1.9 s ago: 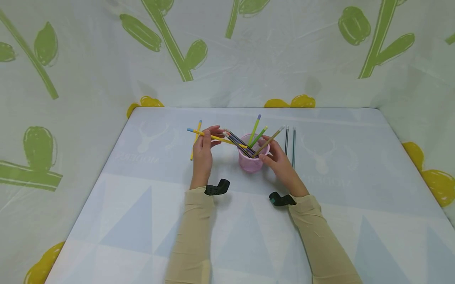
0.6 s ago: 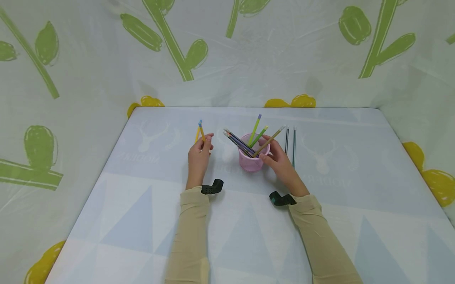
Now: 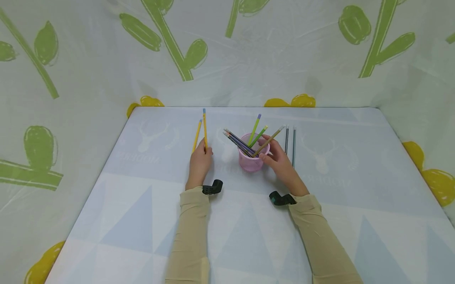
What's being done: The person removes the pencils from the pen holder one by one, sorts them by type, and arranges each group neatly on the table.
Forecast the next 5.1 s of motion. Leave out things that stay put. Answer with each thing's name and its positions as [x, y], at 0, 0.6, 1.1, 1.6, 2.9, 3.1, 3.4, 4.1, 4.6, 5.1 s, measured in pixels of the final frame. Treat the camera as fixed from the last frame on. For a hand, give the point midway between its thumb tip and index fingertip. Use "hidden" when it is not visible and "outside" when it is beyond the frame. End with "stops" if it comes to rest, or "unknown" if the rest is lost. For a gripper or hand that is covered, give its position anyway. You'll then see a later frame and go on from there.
yellow pencil with blue cap: [205, 133] [208, 134] [209, 139] [209, 142] stops
left hand: [207, 143] [205, 147] [205, 149] [207, 148] [240, 144] [242, 143] [246, 140] [252, 144] stops

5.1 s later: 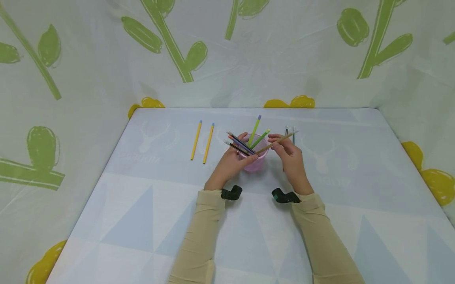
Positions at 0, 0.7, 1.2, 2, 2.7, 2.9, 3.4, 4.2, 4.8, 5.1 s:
gold pencil: [274, 144] [301, 136] [320, 140] [316, 144] [307, 143] [305, 145] [301, 148] stops
right hand: [270, 142] [305, 134] [322, 133] [316, 137] [309, 143] [306, 145] [304, 149] [305, 140] [298, 139] [294, 138]

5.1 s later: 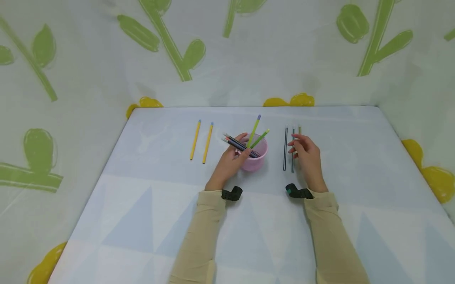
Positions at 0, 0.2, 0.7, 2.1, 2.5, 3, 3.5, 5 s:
purple pencil with orange eraser: [241, 146] [241, 146] [241, 146] [240, 143] [237, 142] [222, 135] [196, 133] [215, 140]
left hand: [247, 141] [246, 139] [243, 139] [234, 139] [231, 136] [216, 128] [188, 123] [216, 135]
right hand: [293, 137] [288, 138] [264, 143] unknown

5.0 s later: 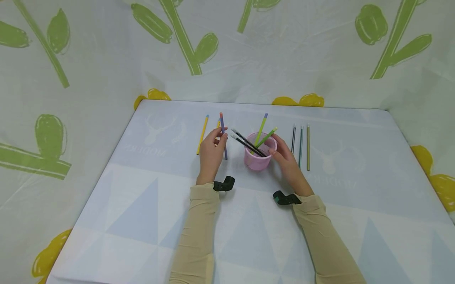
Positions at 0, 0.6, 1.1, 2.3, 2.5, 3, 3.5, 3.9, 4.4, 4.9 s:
left hand: [225, 131] [226, 132] [226, 132] [228, 133] [228, 134] [230, 137] [229, 136] [226, 140] [231, 148] [229, 145]

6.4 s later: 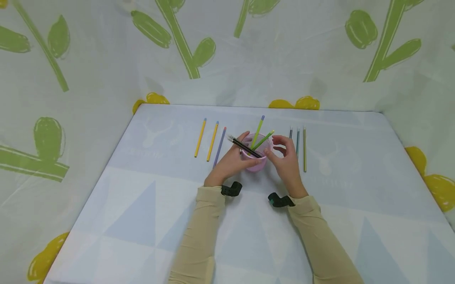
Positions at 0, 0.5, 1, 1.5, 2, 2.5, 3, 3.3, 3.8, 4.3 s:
pair of black pencils: [245, 148] [246, 152] [250, 156] [252, 151] [255, 149] stops
right hand: [268, 143] [257, 149] [251, 156] [253, 157] stops

